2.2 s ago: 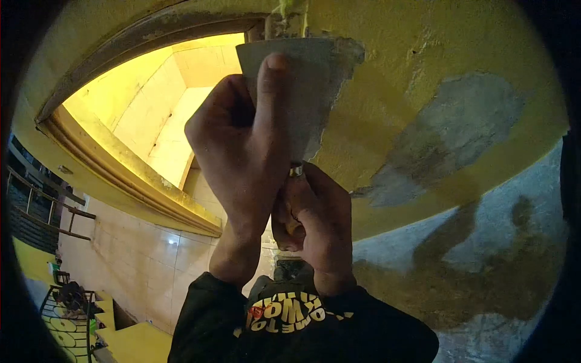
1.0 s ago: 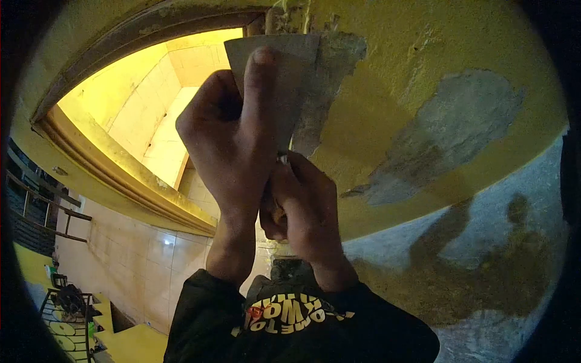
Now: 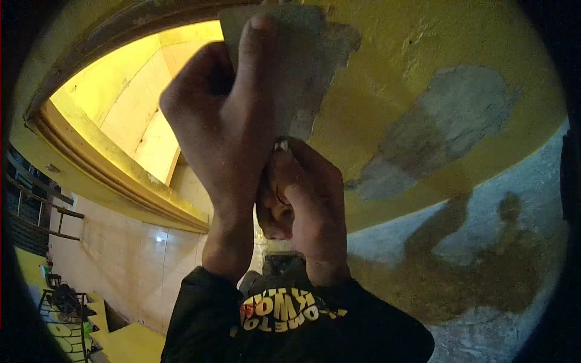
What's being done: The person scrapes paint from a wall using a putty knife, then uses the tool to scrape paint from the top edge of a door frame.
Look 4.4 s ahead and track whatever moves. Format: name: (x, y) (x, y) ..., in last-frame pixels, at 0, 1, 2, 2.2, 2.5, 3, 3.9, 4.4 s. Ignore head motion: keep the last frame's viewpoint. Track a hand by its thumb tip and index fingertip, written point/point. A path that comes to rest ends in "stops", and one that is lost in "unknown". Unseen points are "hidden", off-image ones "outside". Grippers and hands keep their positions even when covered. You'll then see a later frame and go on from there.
putty knife with wooden handle: (285, 111) (294, 120) (389, 206) (363, 263) (347, 241) (354, 235) (356, 248) (358, 247)
left hand: (258, 39)/(265, 82) (286, 50)/(284, 77) (249, 332)/(280, 301) (285, 347)/(284, 315) (278, 315)/(282, 303) (246, 325)/(285, 302) (277, 345)/(307, 303) (282, 338)/(304, 299)
right hand: (282, 163)/(258, 177) (298, 153)/(266, 157) (336, 243)/(326, 211) (347, 288)/(314, 264) (329, 271)/(310, 250) (295, 277)/(305, 260) (302, 286)/(306, 260) (300, 298)/(310, 264)

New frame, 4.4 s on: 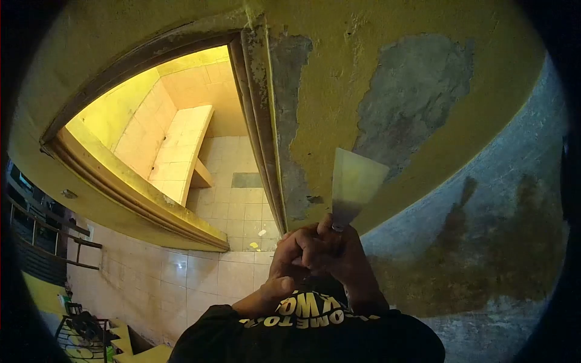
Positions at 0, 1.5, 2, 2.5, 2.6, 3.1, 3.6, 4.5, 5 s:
putty knife with wooden handle: (347, 204) (316, 159) (280, 106) (266, 96) (266, 92) (265, 104) (267, 82) (268, 86) (265, 75)
left hand: (286, 287)/(307, 259) (291, 184)/(288, 164) (271, 74)/(268, 90) (250, 60)/(258, 75) (250, 63)/(258, 76) (248, 65)/(256, 81) (245, 40)/(257, 67) (245, 46)/(254, 81) (239, 37)/(252, 78)
right hand: (305, 260)/(311, 231) (319, 178)/(314, 178) (286, 114)/(271, 133) (271, 106)/(257, 113) (270, 108)/(258, 113) (270, 112)/(265, 117) (267, 94)/(254, 112) (275, 93)/(261, 109) (272, 85)/(262, 108)

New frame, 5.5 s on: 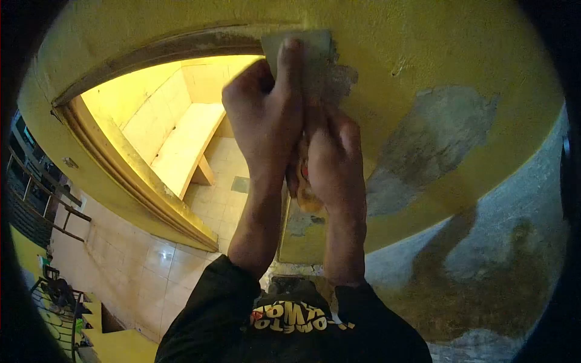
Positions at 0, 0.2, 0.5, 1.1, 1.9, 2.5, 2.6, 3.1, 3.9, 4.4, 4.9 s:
putty knife with wooden handle: (310, 96) (306, 105) (328, 116) (341, 117) (330, 122) (321, 129) (322, 124) (322, 116) (325, 115) (322, 119) (327, 120)
left hand: (292, 51)/(287, 98) (287, 61)/(285, 106) (214, 147)/(215, 171) (292, 191)/(263, 159) (310, 188)/(279, 162) (308, 187)/(278, 163) (307, 187)/(277, 164) (305, 184)/(277, 162) (307, 186)/(278, 165) stops
right hand: (310, 106)/(301, 125) (302, 118)/(293, 131) (327, 137)/(316, 142) (344, 145)/(353, 105) (324, 143)/(346, 103) (319, 138)/(341, 97) (318, 142)/(339, 101) (317, 139)/(341, 97) (325, 141)/(344, 98) (321, 142)/(342, 100) (324, 135)/(345, 91)

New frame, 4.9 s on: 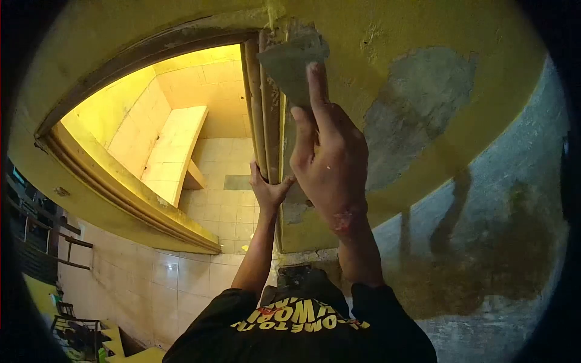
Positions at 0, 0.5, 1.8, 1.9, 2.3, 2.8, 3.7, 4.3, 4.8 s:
putty knife with wooden handle: (302, 96) (295, 80) (308, 95) (309, 96) (314, 102) (318, 108) (311, 86) (321, 115) (316, 114)
right hand: (302, 113)/(315, 65) (291, 102)/(310, 54) (313, 114)/(326, 67) (314, 110)/(327, 64) (317, 115)/(330, 70) (318, 118)/(334, 76) (307, 115)/(330, 74) (319, 121)/(335, 82) (312, 123)/(330, 84)

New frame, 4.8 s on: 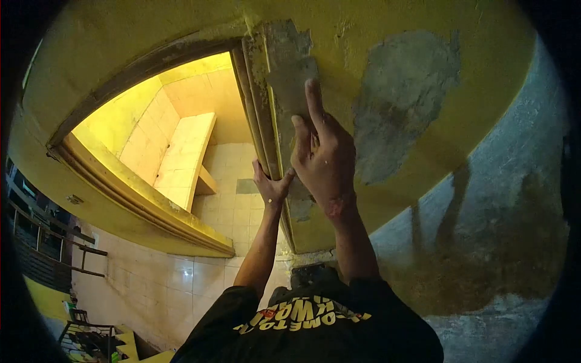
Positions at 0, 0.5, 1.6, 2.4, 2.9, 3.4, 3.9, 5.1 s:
putty knife with wooden handle: (301, 107) (299, 103) (301, 88) (300, 89) (294, 93) (298, 80) (291, 83) (288, 63)
right hand: (299, 115)/(311, 78) (297, 112)/(312, 73) (300, 104)/(316, 66) (297, 97)/(314, 59) (290, 104)/(307, 68) (290, 91)/(307, 56) (288, 91)/(306, 57) (282, 83)/(302, 51)

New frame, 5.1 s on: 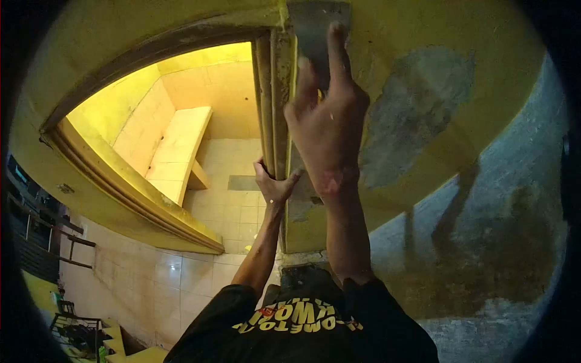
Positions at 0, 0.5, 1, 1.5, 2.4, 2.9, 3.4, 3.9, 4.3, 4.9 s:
putty knife with wooden handle: (320, 60) (321, 73) (372, 124) (394, 274) (386, 294) (377, 291) (384, 252) (378, 217) (427, 191) (428, 115)
right hand: (311, 80)/(335, 50) (312, 83)/(335, 50) (364, 150)/(385, 108) (386, 279)/(393, 268) (380, 298)/(379, 295) (376, 297)/(378, 291) (384, 260)/(378, 257) (373, 239)/(374, 226) (440, 216)/(450, 199) (457, 138)/(462, 128)

